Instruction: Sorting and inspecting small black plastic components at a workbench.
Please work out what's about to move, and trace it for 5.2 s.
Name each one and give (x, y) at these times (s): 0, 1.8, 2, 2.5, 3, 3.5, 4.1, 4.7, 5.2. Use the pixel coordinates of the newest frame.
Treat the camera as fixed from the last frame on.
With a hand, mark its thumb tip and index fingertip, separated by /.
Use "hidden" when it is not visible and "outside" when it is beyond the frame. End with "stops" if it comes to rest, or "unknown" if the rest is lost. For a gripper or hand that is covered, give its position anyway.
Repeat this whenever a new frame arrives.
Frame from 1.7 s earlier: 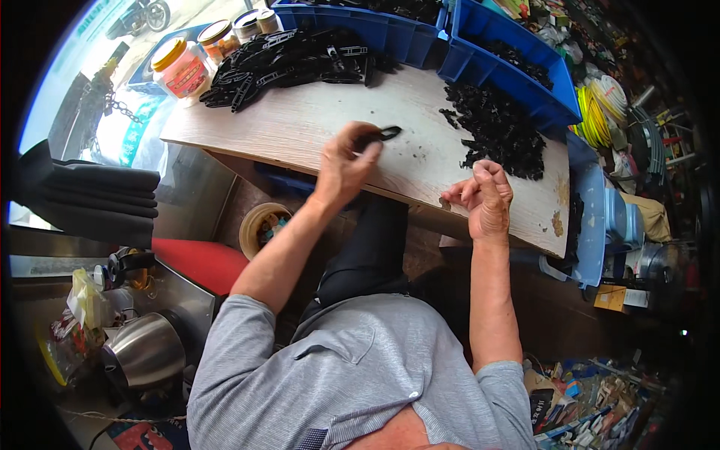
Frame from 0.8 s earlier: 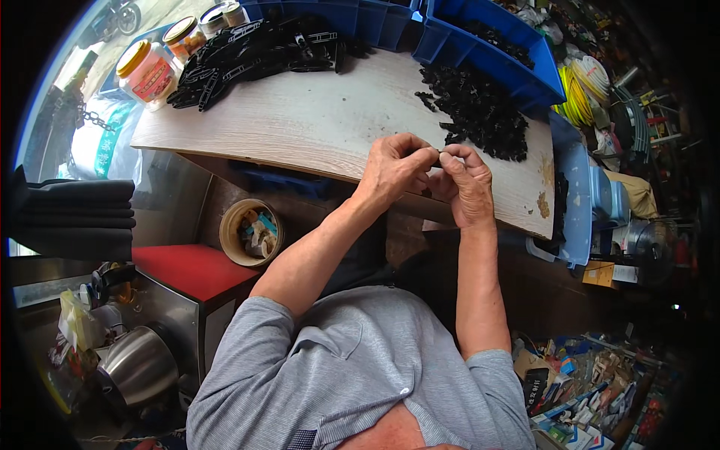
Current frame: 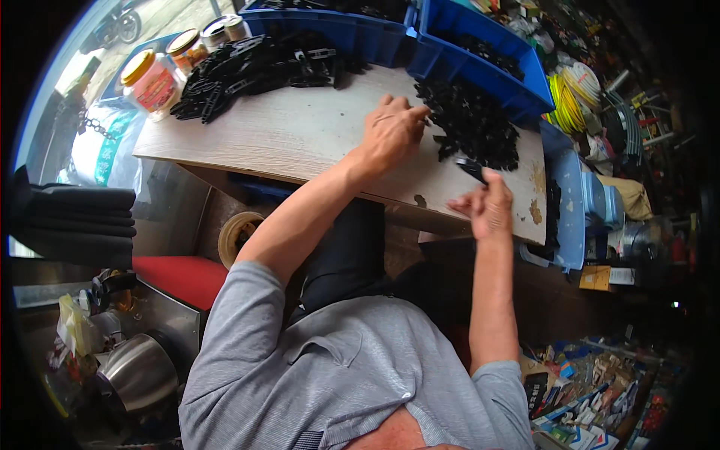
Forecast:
long black plastic shell: hidden hidden hidden (349, 116) (425, 165) (431, 174) (436, 180) (539, 172) hidden
left hand: (420, 122)/(425, 113) (413, 150)/(413, 142) (319, 90)/(317, 76) (349, 116)/(350, 101) (420, 174)/(422, 163) (440, 179)/(437, 171) (430, 169)/(430, 173) (443, 160)/(446, 156) (435, 153)/(434, 144)
right hand: (490, 168)/(485, 187) (454, 171)/(452, 169) (455, 168)/(453, 168) (457, 166)/(456, 167) (458, 166)/(456, 164) (456, 169)/(457, 166) (442, 172)/(441, 189) (554, 180)/(541, 189) (477, 165)/(475, 164)

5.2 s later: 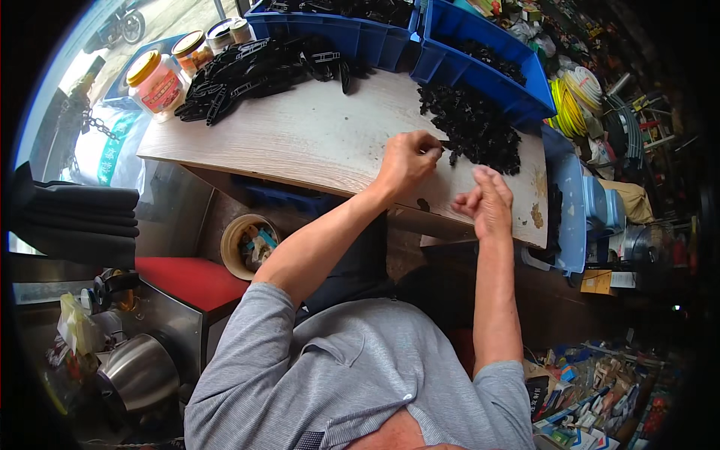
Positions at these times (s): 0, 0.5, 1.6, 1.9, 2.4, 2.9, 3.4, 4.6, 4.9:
long black plastic shell: (345, 77) (345, 77) (345, 93) (345, 99) (438, 174) (440, 179) (447, 183) hidden hidden
small black plastic clip: (443, 144) (452, 168) (453, 174) (455, 174) (461, 172) (452, 175) hidden hidden hidden
left hand: (438, 156)/(437, 148) (448, 168)/(448, 167) (349, 93)/(346, 82) (343, 108)/(339, 102) (435, 180)/(434, 168) (450, 186)/(448, 179) (441, 174)/(440, 179) (433, 158)/(440, 155) (432, 163)/(439, 158)
right hand: (480, 169)/(477, 168) (459, 171)/(459, 169) (465, 172)/(464, 174) (466, 173)/(466, 174) (469, 174)/(466, 173) (462, 179)/(463, 175) (455, 178)/(452, 186) (483, 174)/(479, 172) (456, 167)/(454, 159)

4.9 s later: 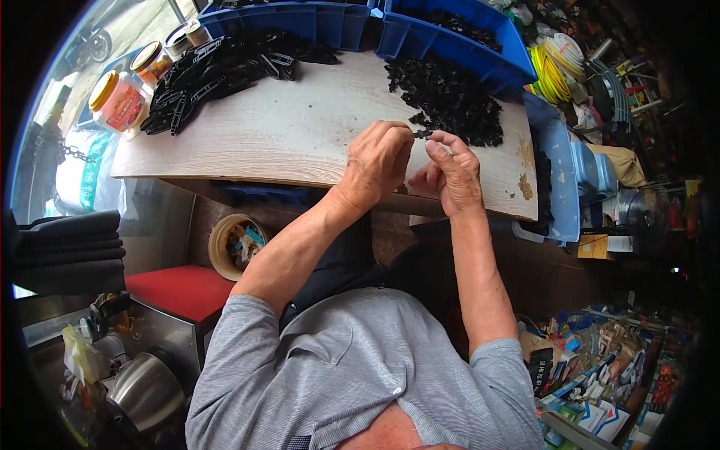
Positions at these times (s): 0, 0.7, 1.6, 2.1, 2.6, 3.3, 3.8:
long black plastic shell: hidden (282, 70) (315, 96) (412, 153) (422, 155) (450, 147) hidden
small black plastic clip: (422, 134) (423, 146) (426, 146) (430, 148) hidden hidden hidden
left hand: (404, 143)/(410, 137) (277, 83)/(287, 67) (309, 110)/(306, 95) (416, 160)/(414, 149) (417, 148)/(416, 152) (415, 124)/(410, 117) (407, 116)/(408, 111)
right hand: (431, 144)/(429, 136) (435, 144)/(434, 145) (440, 144)/(437, 144) (439, 146)/(436, 143) (431, 148)/(431, 143) (470, 151)/(465, 169) (518, 156)/(510, 162)

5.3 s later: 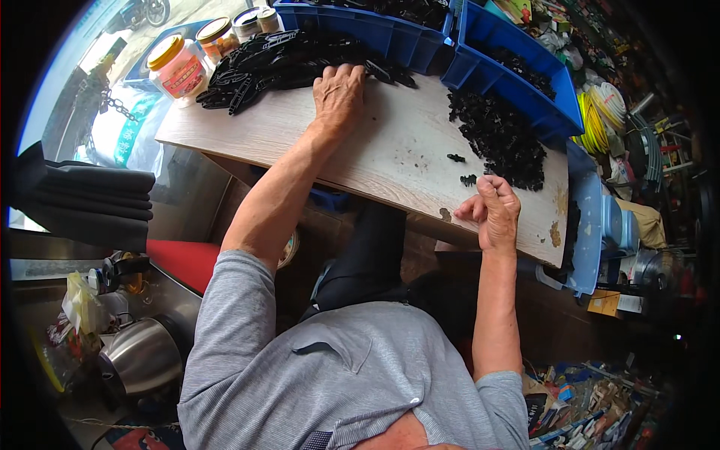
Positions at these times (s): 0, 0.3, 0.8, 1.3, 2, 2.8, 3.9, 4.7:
long black plastic shell: hidden (364, 94) (434, 165) (462, 183) (458, 191) hidden hidden hidden
small black plastic clip: (456, 157) (456, 157) (456, 157) (456, 157) (456, 157) (462, 159) (475, 177) hidden
left hand: (356, 87)/(360, 75) (361, 102)/(358, 92) (434, 172)/(433, 158) (467, 193)/(467, 182) (457, 178)/(456, 182) (453, 160)/(458, 156) (466, 173)/(470, 178) (388, 105)/(388, 92)
right hand: (482, 179)/(480, 182) (484, 180)/(482, 181) (488, 179)/(484, 177) (484, 185)/(485, 180) (468, 181)/(466, 197) (555, 198)/(546, 199) (479, 184)/(479, 176) (486, 185)/(484, 184)

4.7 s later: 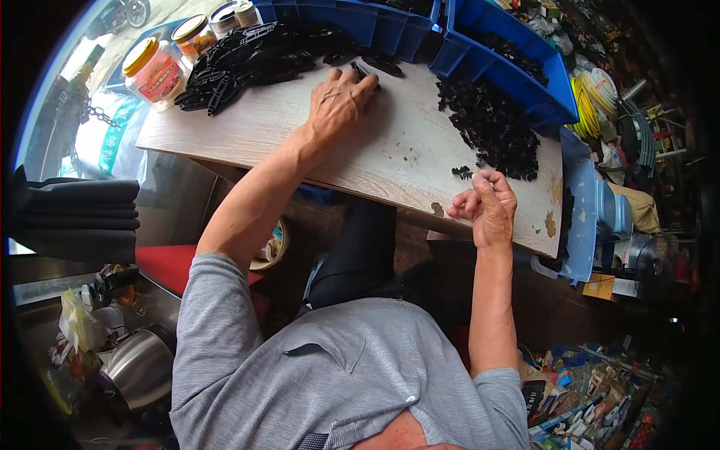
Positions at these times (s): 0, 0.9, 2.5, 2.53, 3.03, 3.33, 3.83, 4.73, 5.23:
long black plastic shell: (364, 77) (397, 123) (490, 182) (504, 180) hidden hidden hidden hidden hidden
long black plastic shell: (385, 65) (385, 65) (385, 65) (385, 65) (385, 65) (385, 65) (385, 65) (419, 132) (468, 182)
small black plastic clip: (461, 172) (461, 172) (461, 172) (461, 172) (464, 166) (461, 169) (464, 185) (470, 178) (480, 179)
left hand: (373, 96)/(373, 82) (382, 132)/(389, 115) (454, 174)/(454, 167) (451, 170)/(450, 159) (458, 165)/(456, 163) (455, 167)/(454, 167) (429, 136)/(430, 121) (409, 143)/(410, 127) (462, 184)/(464, 173)
right hand: (478, 177)/(476, 176) (480, 175)/(478, 174) (508, 183)/(501, 204) (522, 184)/(512, 209) (521, 185)/(515, 182) (481, 173)/(477, 171) (473, 180)/(471, 183) (483, 174)/(479, 176) (487, 179)/(487, 177)

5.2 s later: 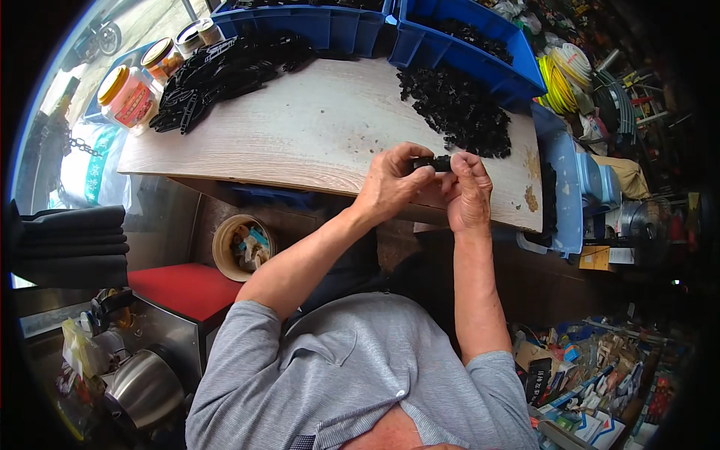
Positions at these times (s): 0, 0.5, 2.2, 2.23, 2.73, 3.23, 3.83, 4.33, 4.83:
long black plastic shell: hidden hidden hidden hidden hidden hidden (319, 74) (349, 129) (415, 160)
left hand: (431, 169)/(432, 158) (434, 162)/(434, 164) (439, 155)/(438, 160) (440, 157)/(439, 162) (436, 154)/(435, 156) (372, 97)/(365, 79) (324, 84)/(314, 61) (347, 138)/(342, 123) (415, 168)/(415, 155)

